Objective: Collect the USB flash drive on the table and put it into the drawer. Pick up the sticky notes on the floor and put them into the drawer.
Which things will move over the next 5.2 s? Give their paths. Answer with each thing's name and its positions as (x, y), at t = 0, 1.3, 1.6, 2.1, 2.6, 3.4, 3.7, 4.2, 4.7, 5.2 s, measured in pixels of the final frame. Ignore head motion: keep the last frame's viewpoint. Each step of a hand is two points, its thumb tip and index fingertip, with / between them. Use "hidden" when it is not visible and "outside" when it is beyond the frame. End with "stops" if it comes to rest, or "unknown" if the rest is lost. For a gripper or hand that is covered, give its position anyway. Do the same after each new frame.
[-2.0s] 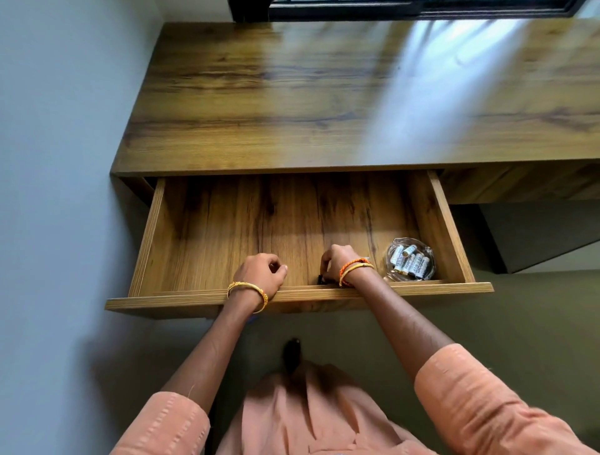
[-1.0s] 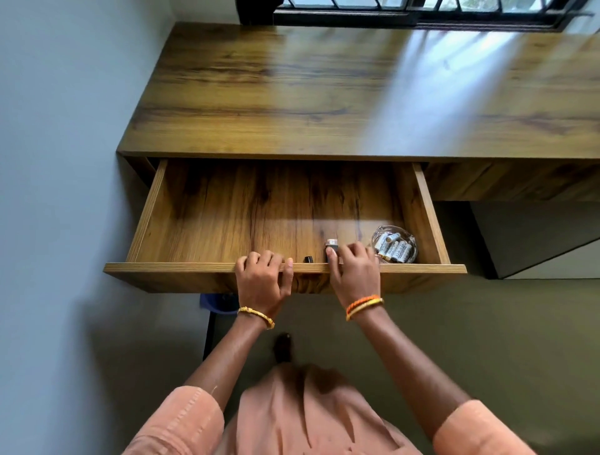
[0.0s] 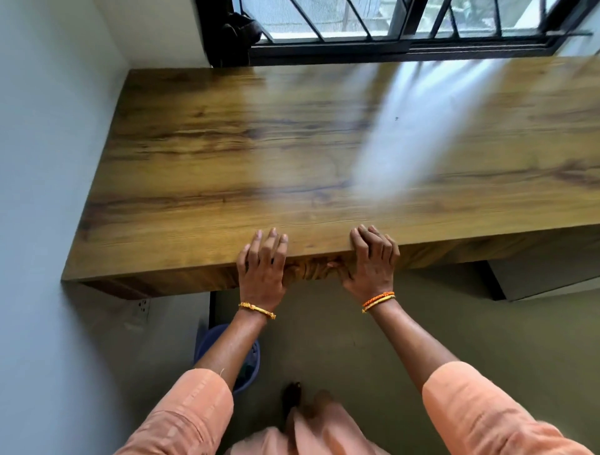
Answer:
wooden desk drawer: (272, 272) (368, 275) stops
green sticky note pad: hidden outside outside outside outside outside outside outside (531, 370) (370, 210)
blue sticky note pad: hidden outside outside outside outside outside outside outside outside (455, 208)
left hand: (279, 267)/(280, 234) (403, 358)/(413, 330) (463, 453)/(479, 424) outside outside outside outside outside (515, 368)/(507, 354) (367, 219)/(344, 208)
right hand: (333, 256)/(356, 228) (425, 366)/(448, 356) outside outside outside outside outside outside outside (459, 213)/(478, 198)

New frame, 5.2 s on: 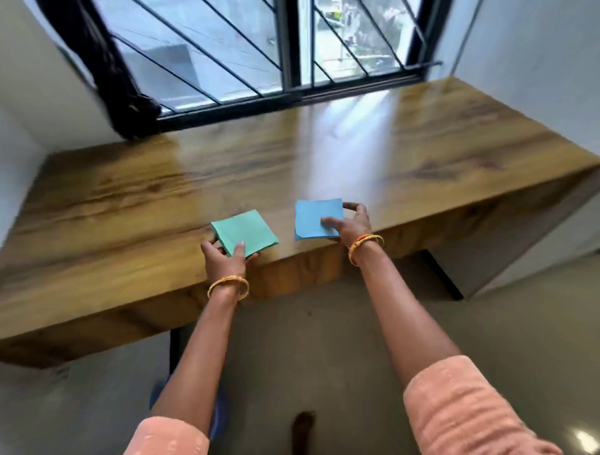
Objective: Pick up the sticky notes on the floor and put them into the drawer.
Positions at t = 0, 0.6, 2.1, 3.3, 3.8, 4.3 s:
green sticky note pad: (245, 234) (239, 211) hidden hidden hidden hidden
blue sticky note pad: (319, 218) (300, 196) hidden hidden hidden hidden
left hand: (242, 242)/(221, 236) (245, 220)/(234, 207) outside outside outside outside
right hand: (319, 221)/(338, 206) (285, 213)/(299, 193) outside outside outside outside

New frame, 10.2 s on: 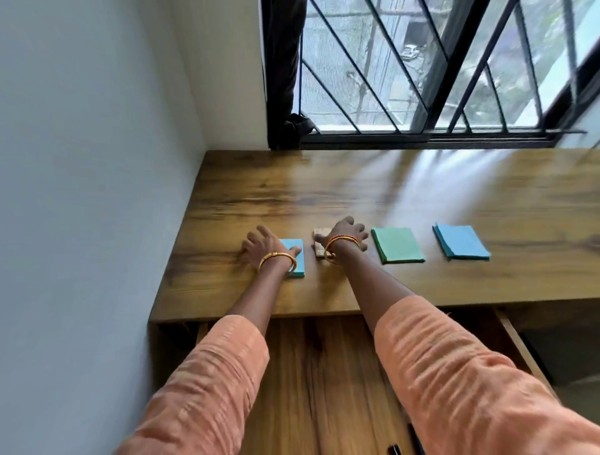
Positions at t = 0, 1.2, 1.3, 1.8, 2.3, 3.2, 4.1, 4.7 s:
green sticky note pad: (397, 245) (397, 245) (397, 245) (397, 245) (397, 245) (397, 245) (412, 245) (311, 336)
blue sticky note pad: (461, 242) (461, 242) (461, 242) (461, 242) (461, 242) (461, 242) (450, 241) (368, 322)
blue sticky note pad: (287, 257) (287, 398) (293, 428) (302, 444) (321, 444) stops
yellow patterned sticky note pad: (325, 243) (352, 372) (353, 407) (362, 436) (366, 433) (371, 437) stops
left hand: (300, 250)/(260, 231) (265, 375)/(272, 356) (271, 404)/(279, 387) (299, 436)/(285, 407) (316, 435)/(296, 395) (399, 261)/(383, 255) (416, 239)/(376, 231) (296, 330)/(298, 311)
right hand: (314, 235)/(351, 224) (373, 358)/(366, 353) (371, 388)/(364, 385) (384, 419)/(370, 405) (382, 424)/(379, 401) (449, 261)/(451, 267) (454, 241)/(463, 240) (384, 327)/(371, 307)

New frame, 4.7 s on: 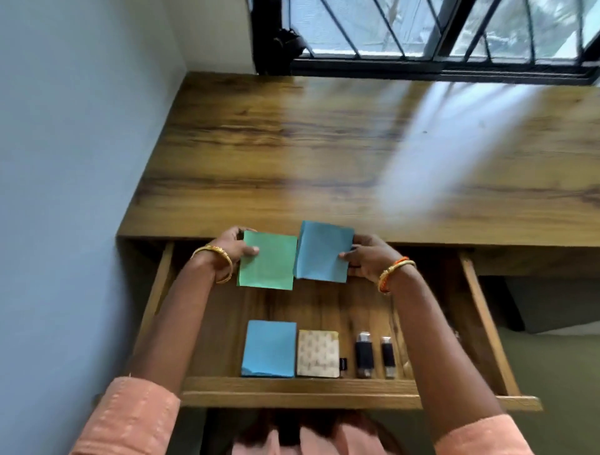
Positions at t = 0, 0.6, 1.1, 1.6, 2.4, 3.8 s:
wooden desk drawer: (319, 328) (319, 328) (319, 328) (319, 328) (314, 337) (305, 256)
green sticky note pad: (268, 260) (269, 291) (278, 299) (275, 300) (274, 324) hidden
blue sticky note pad: (324, 251) (317, 294) (321, 305) (319, 305) (325, 336) hidden
left hand: (256, 254)/(259, 236) (261, 283)/(248, 270) (274, 303)/(269, 275) (272, 307)/(266, 278) (294, 423)/(296, 381) (280, 255)/(291, 221)
right hand: (340, 257)/(332, 238) (330, 295)/(341, 282) (336, 310)/(352, 289) (333, 309)/(351, 288) (335, 415)/(348, 379) (345, 242)/(354, 221)

